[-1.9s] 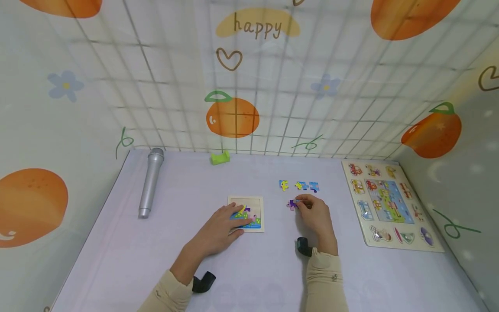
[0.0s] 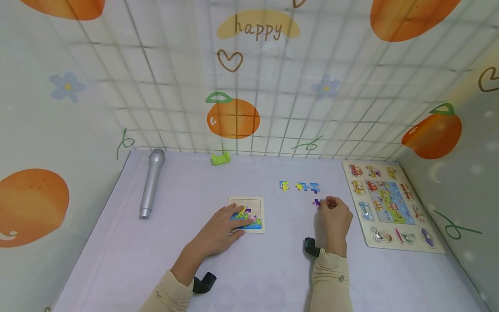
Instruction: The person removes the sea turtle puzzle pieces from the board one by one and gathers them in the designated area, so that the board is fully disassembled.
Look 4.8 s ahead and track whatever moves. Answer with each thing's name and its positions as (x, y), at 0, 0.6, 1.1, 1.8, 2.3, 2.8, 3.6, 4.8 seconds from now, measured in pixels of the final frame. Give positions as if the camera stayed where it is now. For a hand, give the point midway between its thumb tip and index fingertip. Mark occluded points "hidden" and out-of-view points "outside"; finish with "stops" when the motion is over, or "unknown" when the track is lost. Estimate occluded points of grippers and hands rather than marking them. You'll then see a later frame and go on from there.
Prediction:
yellow, green and purple puzzle piece: (246, 213) (246, 213) (246, 213) (246, 213) (246, 213) (245, 212) (247, 211) (255, 208)
right hand: (323, 200) (323, 200) (314, 195) (266, 197) (248, 206) (245, 208) (243, 208) (256, 202)

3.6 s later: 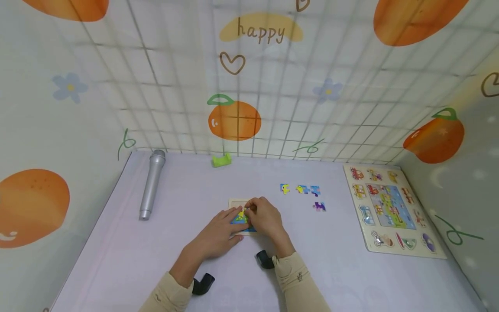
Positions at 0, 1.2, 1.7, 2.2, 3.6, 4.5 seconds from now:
yellow, green and purple puzzle piece: (247, 213) (256, 210) (272, 209) (286, 209) (303, 205) (303, 203)
right hand: (244, 210) (257, 204) (272, 203) (287, 204) (304, 200) (304, 203)

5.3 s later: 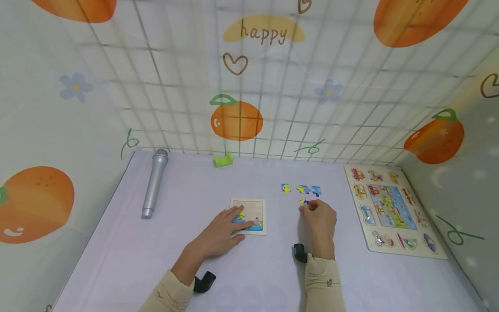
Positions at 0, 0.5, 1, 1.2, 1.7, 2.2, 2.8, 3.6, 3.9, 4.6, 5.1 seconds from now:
left hand: (248, 229) (248, 229) (247, 230) (246, 230) (245, 231) (245, 230) (246, 229) (245, 230) (243, 230) (238, 232) (238, 231)
right hand: (304, 205) (271, 202) (244, 208) (241, 210) stops

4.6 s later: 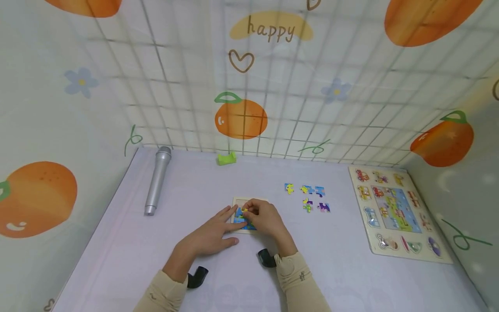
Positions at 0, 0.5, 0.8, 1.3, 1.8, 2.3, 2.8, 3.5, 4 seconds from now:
blue and yellow puzzle piece: (241, 212) (242, 210) (244, 207) (264, 203) (277, 206) (285, 207) (289, 205) stops
right hand: (242, 212) (242, 210) (245, 206) (266, 200) (276, 202) (288, 204) (291, 204) stops

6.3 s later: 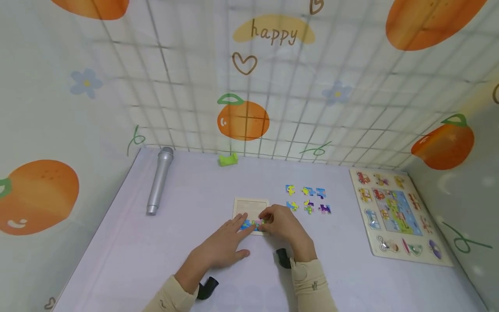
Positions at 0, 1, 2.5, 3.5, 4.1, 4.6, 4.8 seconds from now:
pink and blue puzzle piece: (260, 224) (260, 225) (282, 223) (319, 228) (331, 228) stops
right hand: (257, 223) (259, 222) (281, 222) (321, 227) (333, 229) stops

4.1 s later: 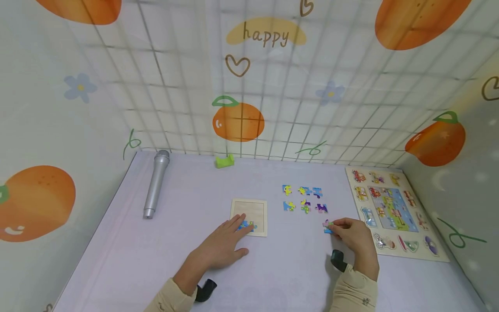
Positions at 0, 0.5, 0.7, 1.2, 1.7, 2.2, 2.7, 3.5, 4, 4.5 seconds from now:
right hand: (330, 227) (330, 227) (329, 227) (329, 227) (329, 227) (328, 227) (322, 216) (255, 221) (248, 227) (249, 228)

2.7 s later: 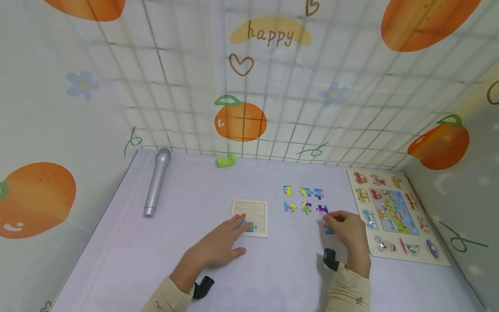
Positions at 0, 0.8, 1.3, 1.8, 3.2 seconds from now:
right hand: (323, 218) (256, 221) (249, 227) stops

